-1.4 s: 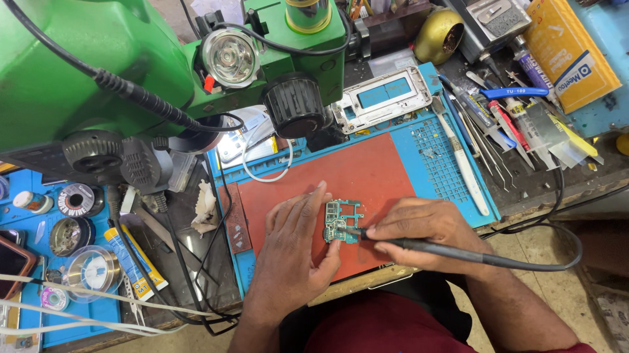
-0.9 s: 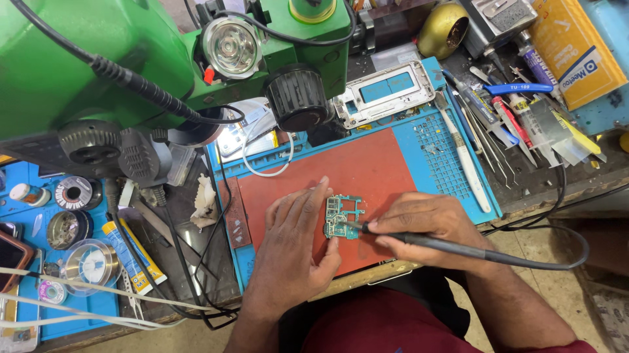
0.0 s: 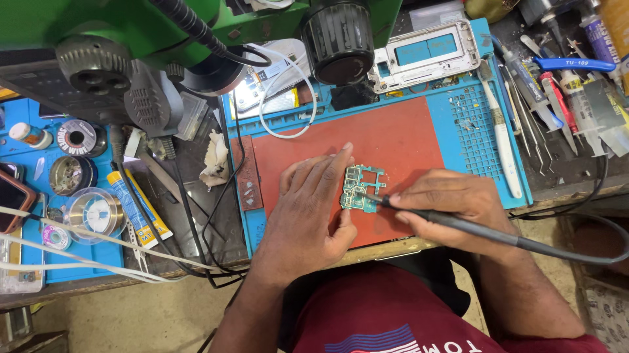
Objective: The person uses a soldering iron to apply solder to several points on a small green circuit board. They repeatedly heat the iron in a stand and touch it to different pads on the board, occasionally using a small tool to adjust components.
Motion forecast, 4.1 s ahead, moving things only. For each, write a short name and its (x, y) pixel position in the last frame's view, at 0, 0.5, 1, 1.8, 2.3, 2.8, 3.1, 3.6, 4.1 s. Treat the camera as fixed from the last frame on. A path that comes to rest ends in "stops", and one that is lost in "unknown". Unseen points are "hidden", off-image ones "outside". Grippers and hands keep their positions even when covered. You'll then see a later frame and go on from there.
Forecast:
small green circuit board: (362, 188) (357, 186) (354, 184) (348, 189) (349, 188) (349, 188) (348, 188) (344, 178) (343, 180)
black soldering iron: (455, 223) (448, 223) (441, 223) (435, 219) (432, 224) (432, 219) (434, 221) (433, 223) (427, 232)

